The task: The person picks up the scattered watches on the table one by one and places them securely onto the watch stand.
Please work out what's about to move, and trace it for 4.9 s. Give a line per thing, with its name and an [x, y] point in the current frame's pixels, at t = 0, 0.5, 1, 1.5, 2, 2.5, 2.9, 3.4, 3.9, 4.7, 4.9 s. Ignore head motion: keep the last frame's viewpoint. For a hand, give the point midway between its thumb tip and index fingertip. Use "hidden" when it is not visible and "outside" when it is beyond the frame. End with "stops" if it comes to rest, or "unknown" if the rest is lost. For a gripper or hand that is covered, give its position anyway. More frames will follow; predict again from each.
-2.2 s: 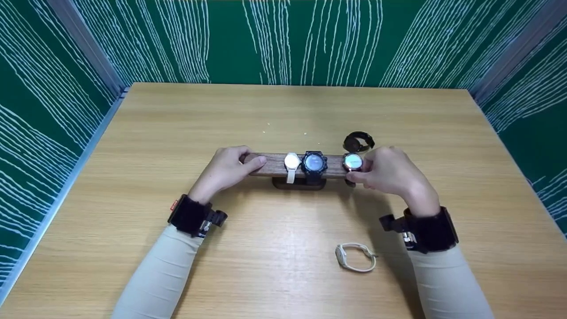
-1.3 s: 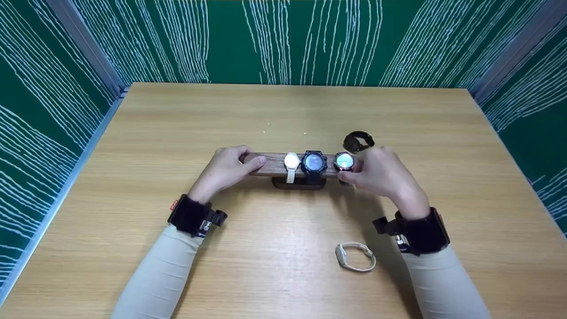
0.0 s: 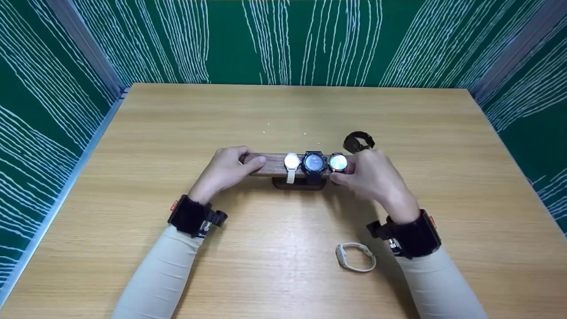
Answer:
white-strap watch: [353, 257] [353, 257] [353, 257] [353, 257] [353, 257] [353, 257] [353, 257] [350, 257] [337, 225] [312, 172] [308, 170]
left hand: [270, 162] [270, 162] [271, 160] [271, 160] [266, 145] [282, 157] [295, 171] [305, 184] [305, 180] [315, 180] [317, 174]
right hand: [350, 180] [349, 180] [351, 181] [357, 180] [353, 184] [350, 212] [356, 241] [356, 245] [349, 221] [332, 176] [330, 174]

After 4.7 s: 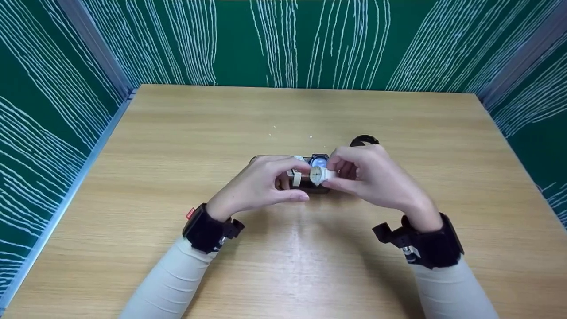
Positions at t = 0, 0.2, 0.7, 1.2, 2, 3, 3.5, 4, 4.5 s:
white-strap watch: [319, 175] [315, 174] [313, 174] [314, 174] [314, 172] [313, 176] [311, 177] [291, 158] [260, 137]
left hand: [322, 183] [324, 177] [319, 176] [318, 175] [316, 171] [316, 176] [313, 176] [293, 158] [264, 137]
right hand: [339, 180] [337, 178] [337, 180] [334, 179] [334, 177] [331, 179] [327, 179] [347, 163] [368, 155]

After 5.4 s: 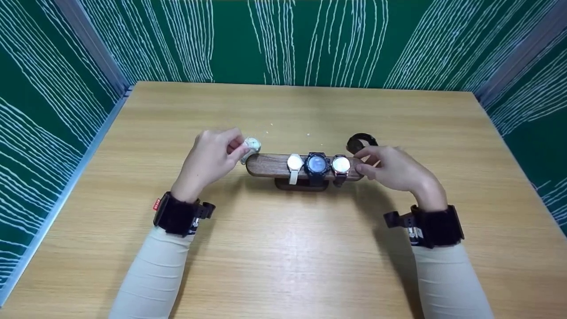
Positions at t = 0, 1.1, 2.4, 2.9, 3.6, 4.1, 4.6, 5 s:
white-strap watch: [252, 146] [253, 155] [257, 159] [259, 160] [263, 162] [268, 162] [270, 162] [273, 162]
left hand: [258, 147] [258, 161] [260, 167] [264, 170] [268, 172] [273, 174] [276, 173] [279, 174]

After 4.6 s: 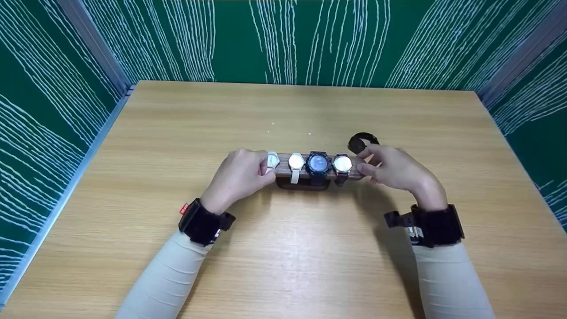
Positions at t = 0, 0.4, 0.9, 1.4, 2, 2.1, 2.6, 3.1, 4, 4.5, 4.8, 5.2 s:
left hand: [277, 173] [280, 173] [282, 173] [284, 173] [287, 174] stops

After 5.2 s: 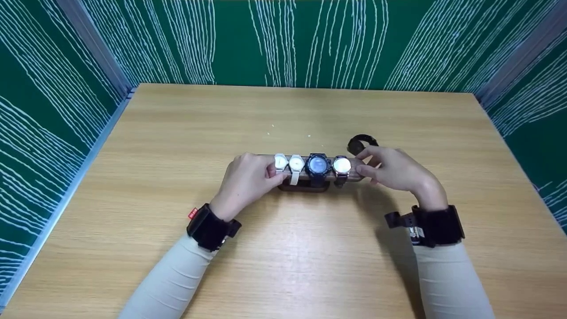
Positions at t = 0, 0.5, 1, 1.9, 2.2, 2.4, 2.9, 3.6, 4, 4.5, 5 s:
black watch: [361, 144] [361, 144] [361, 144] [359, 145] [360, 146] [361, 150] [370, 160] [365, 152] [362, 132] [337, 144] [317, 168]
left hand: [290, 176] [280, 155] [279, 141] [287, 145] [288, 146] [288, 146] [288, 147] [287, 146] [288, 145] [300, 147] [314, 161]
right hand: [366, 165] [375, 154] [382, 143] [379, 151] [377, 154] [378, 157] [382, 169] [383, 156] [381, 140] [361, 150] [340, 171]

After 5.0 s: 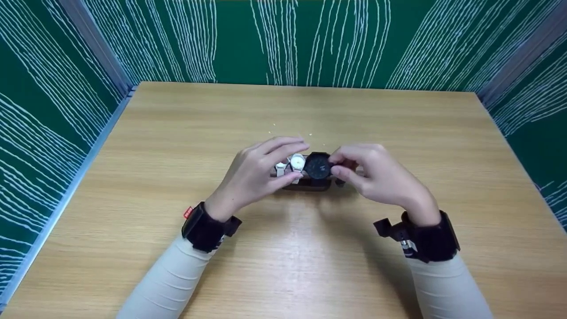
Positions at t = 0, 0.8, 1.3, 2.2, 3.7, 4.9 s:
black watch: [319, 166] [315, 176] [317, 178] [315, 168] [315, 164] [311, 165]
left hand: [316, 159] [318, 171] [319, 175] [317, 169] [316, 166] [311, 168]
right hand: [342, 170] [338, 175] [338, 176] [335, 172] [334, 168] [330, 166]

